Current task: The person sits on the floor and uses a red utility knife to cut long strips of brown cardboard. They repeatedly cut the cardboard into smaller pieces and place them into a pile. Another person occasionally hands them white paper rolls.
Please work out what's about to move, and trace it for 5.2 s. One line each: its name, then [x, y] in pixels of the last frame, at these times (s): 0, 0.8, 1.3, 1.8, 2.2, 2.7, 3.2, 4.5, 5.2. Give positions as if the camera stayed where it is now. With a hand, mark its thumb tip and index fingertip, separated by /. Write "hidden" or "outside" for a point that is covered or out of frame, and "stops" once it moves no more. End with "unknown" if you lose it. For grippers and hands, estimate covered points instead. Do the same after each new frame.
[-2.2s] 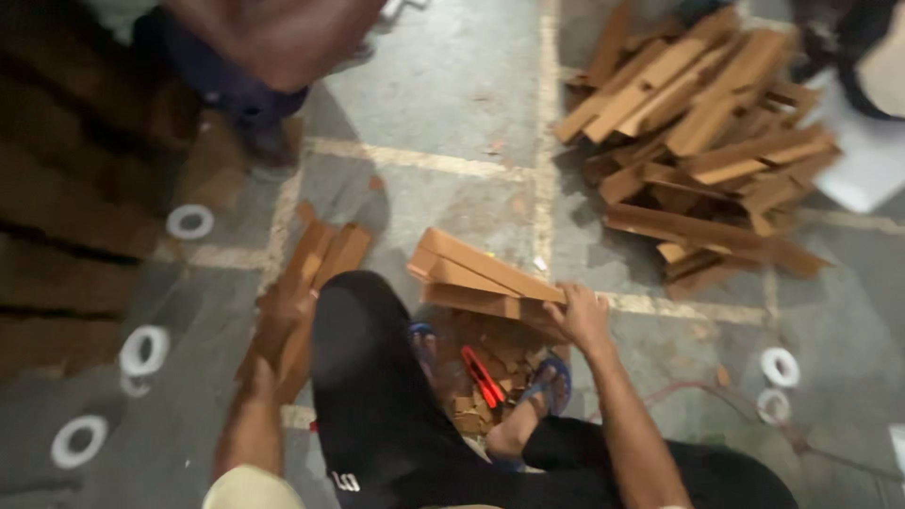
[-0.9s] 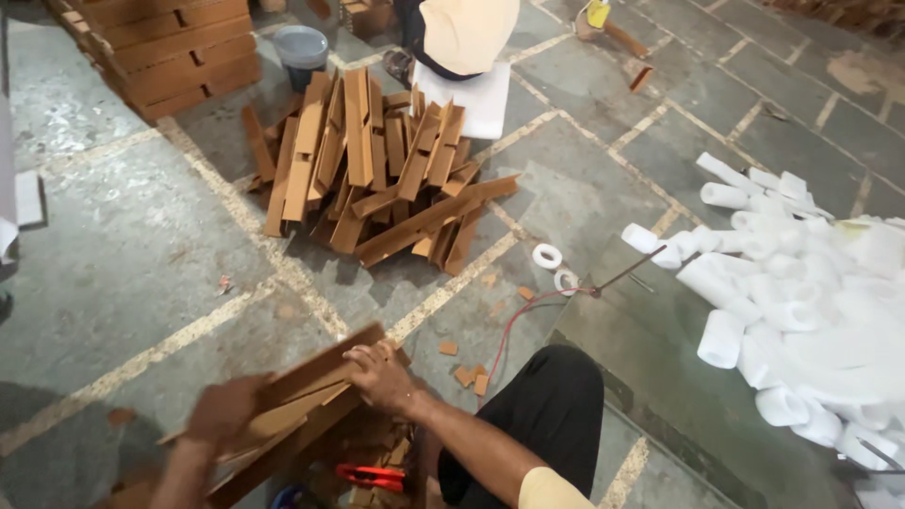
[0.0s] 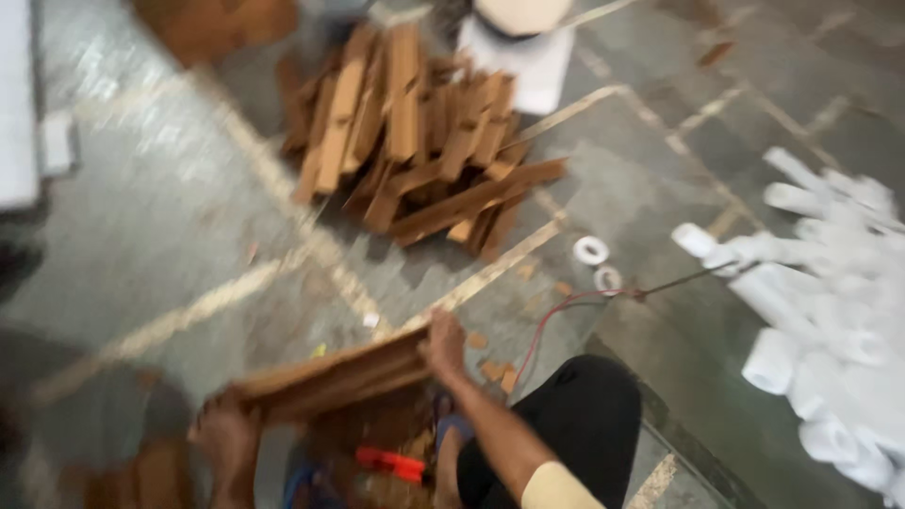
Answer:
red utility knife: [392, 464] [392, 464] [392, 464] [392, 464] [375, 460] [393, 407] [369, 389] [367, 372] [384, 389]
notched brown cardboard angle strip: [339, 389] [367, 376] [358, 380] [362, 380] [360, 378] [356, 380] [348, 381] [376, 376] [354, 371]
brown cardboard angle strip: [337, 372] [364, 366] [357, 369] [361, 368] [359, 368] [356, 370] [348, 370] [364, 371] [351, 360]
left hand: [253, 403]/[233, 389] [264, 400]/[256, 394] [260, 404]/[253, 394] [336, 372]/[339, 364] [336, 367]/[337, 361] [333, 369]/[334, 367] [331, 367]/[330, 360] [349, 370]/[348, 363] [338, 367]/[346, 344]
right hand: [419, 343]/[433, 308] [443, 331]/[447, 324] [444, 335]/[448, 324] [449, 336]/[467, 319] [402, 465]/[399, 454] [409, 423]/[407, 399] [372, 403]/[377, 381] [371, 388]/[382, 380] [390, 410]/[396, 390]

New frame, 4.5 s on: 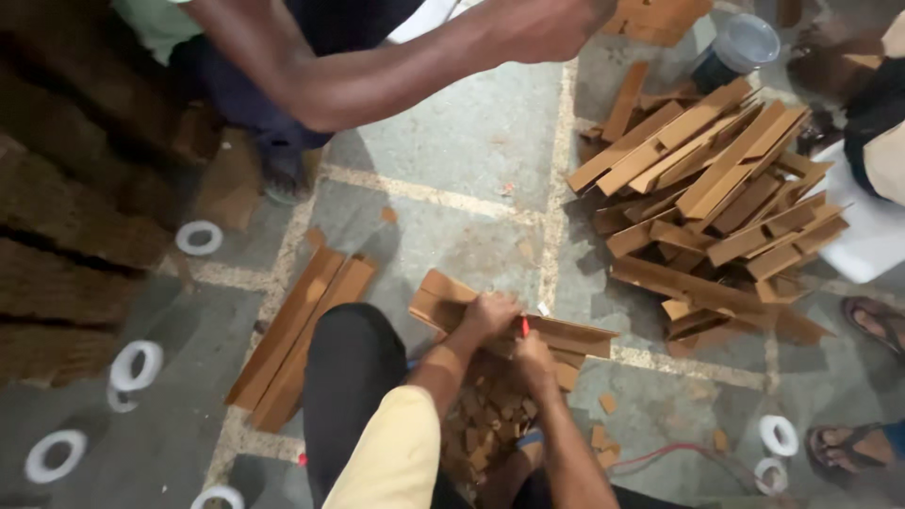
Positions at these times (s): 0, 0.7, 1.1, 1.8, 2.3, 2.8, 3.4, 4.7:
red utility knife: [525, 328] [540, 352] [534, 346] [535, 332] [528, 366] [487, 401] stops
notched brown cardboard angle strip: [537, 336] [527, 319] [521, 323] [520, 326] [524, 316] [532, 326] [534, 353] hidden
brown cardboard angle strip: [526, 325] [526, 309] [522, 315] [521, 318] [526, 307] [533, 316] [602, 270] [586, 349]
left hand: [516, 315]/[519, 309] [513, 306]/[532, 295] [515, 307]/[521, 303] [517, 309]/[519, 306] [520, 302]/[519, 301] [511, 321]/[530, 299] [570, 333]/[568, 296] [577, 343]/[566, 332]
right hand: [518, 341]/[528, 343] [535, 370]/[546, 360] [525, 357]/[542, 345] [529, 343]/[540, 345] [524, 379]/[535, 379] [534, 338]/[541, 326] [613, 290]/[617, 277] [576, 366]/[572, 365]

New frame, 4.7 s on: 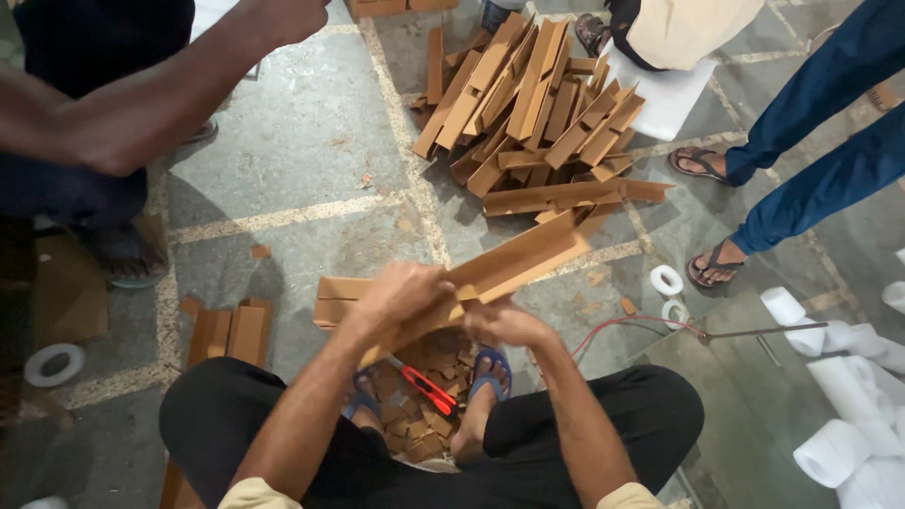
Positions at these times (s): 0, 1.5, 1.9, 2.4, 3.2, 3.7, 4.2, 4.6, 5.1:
notched brown cardboard angle strip: hidden [390, 318] [396, 316] [387, 321] [417, 324] [418, 307] stops
brown cardboard angle strip: [206, 339] [147, 423] [158, 397] [191, 333] [420, 295] [416, 293] [415, 295] [418, 293] [423, 298]
left hand: [451, 286]/[443, 282] [178, 410]/[116, 409] [218, 433]/[179, 421] [172, 368]/[166, 354] [392, 293]/[390, 287] [343, 289]/[345, 284] [322, 289]/[321, 286] [327, 289]/[328, 291] [395, 293]/[401, 282]
right hand: [467, 309]/[465, 311] [442, 301]/[438, 284] [446, 303]/[441, 287] [447, 308]/[435, 289] [456, 314]/[452, 303] [497, 294]/[493, 280] [492, 283]/[493, 281] [504, 288]/[504, 279] [502, 291]/[502, 285]

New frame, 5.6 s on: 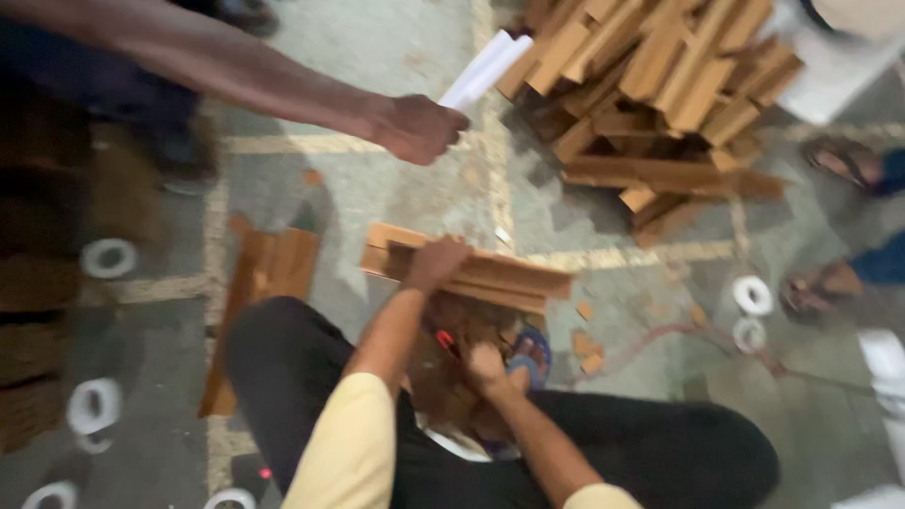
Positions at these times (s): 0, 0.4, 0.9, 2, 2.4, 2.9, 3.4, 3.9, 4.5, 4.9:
red utility knife: [451, 345] [455, 349] [495, 336] [552, 274] [566, 274] [476, 293] [477, 293] [472, 273] [490, 293] [487, 287]
notched brown cardboard angle strip: [478, 281] [481, 283] [485, 277] [463, 266] [476, 282] [470, 281] [477, 280] [490, 282] [482, 280] [482, 279]
brown cardboard angle strip: [478, 271] [479, 272] [486, 267] [459, 256] [476, 271] [471, 272] [478, 271] stops
left hand: [462, 261]/[463, 259] [468, 266]/[473, 265] [458, 250]/[456, 252] [440, 256]/[441, 252] [455, 261]/[459, 259] [452, 278]/[459, 264] [464, 261]/[465, 260] [465, 268]/[465, 264] [469, 266]/[477, 258] [471, 264]/[476, 259]
right hand: [457, 357]/[463, 352] [471, 359]/[465, 345] [504, 357]/[506, 341] [537, 284]/[545, 276] [556, 278]/[577, 271] [476, 307]/[490, 289] [475, 311]/[488, 302] [476, 291]/[486, 290] [488, 313]/[502, 307] [485, 306]/[498, 307]

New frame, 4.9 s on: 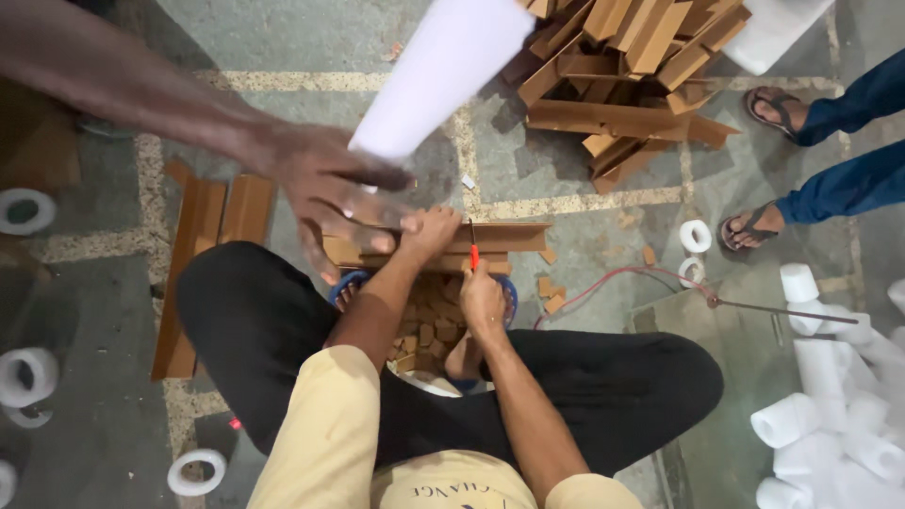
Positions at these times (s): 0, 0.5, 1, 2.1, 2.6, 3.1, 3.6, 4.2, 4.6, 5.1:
red utility knife: [474, 256] [468, 240] [444, 312] [470, 330] stops
notched brown cardboard angle strip: [461, 245] [477, 245] [454, 250] [467, 257] [457, 269] [457, 269] [457, 269] [457, 269] [457, 269] [441, 272]
brown cardboard angle strip: [461, 236] [466, 240] [453, 239] [467, 240] [562, 190] [574, 217] [544, 221] [531, 181] [619, 116] hidden
left hand: [448, 229]/[452, 224] [455, 233]/[454, 229] [446, 229]/[447, 225] [448, 248]/[452, 241] [524, 226]/[526, 198] [572, 220]/[581, 222] [535, 223]/[535, 230] [525, 189]/[521, 179] [564, 214]/[552, 165] [150, 236]/[144, 221]
right hand: [466, 272]/[478, 272] [464, 251]/[474, 251] [452, 325]/[459, 313] [471, 234]/[468, 229] [565, 196]/[563, 184] [579, 228]/[576, 227] [565, 232]/[551, 241] [521, 259]/[501, 245] [563, 211]/[562, 204] [503, 245]/[513, 225]

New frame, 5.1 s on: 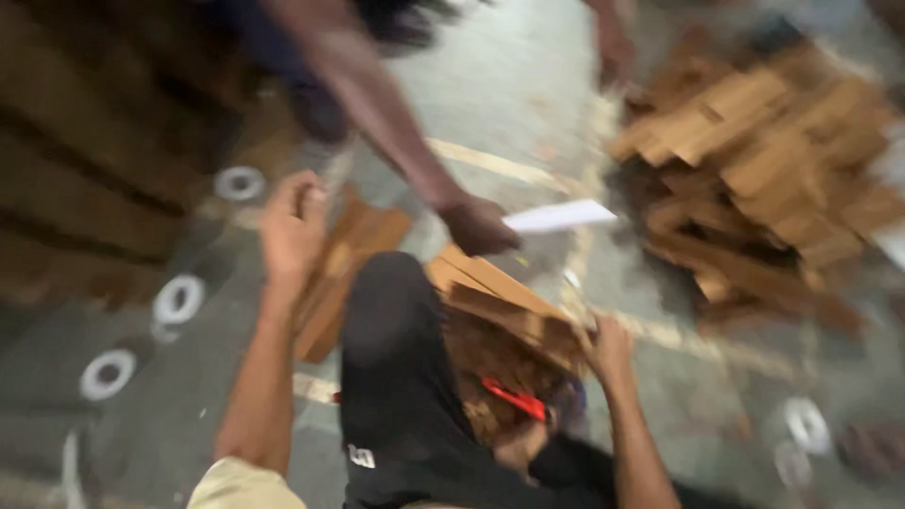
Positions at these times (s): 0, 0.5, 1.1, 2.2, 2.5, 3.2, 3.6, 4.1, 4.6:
notched brown cardboard angle strip: [512, 320] [499, 318] [501, 305] [549, 351] [500, 321] [516, 317] [524, 307] [534, 316] [524, 315]
brown cardboard angle strip: [328, 269] [308, 261] [327, 241] [541, 317] [505, 307] [520, 304] [529, 296] [536, 306] [527, 305]
left hand: [313, 205]/[313, 194] [329, 321]/[309, 297] [306, 281]/[307, 268] [510, 289]/[520, 270] [455, 269]/[461, 260] [459, 271]/[451, 239] [451, 256]/[452, 243] [457, 249]/[458, 246] [518, 287]/[521, 289]
right hand: [575, 328]/[592, 313] [555, 322]/[560, 303] [557, 324]/[559, 301] [571, 328]/[579, 311] [567, 344]/[569, 332] [590, 350]/[594, 337] [608, 347]/[616, 336] [615, 342]/[615, 339] [609, 343]/[619, 342]

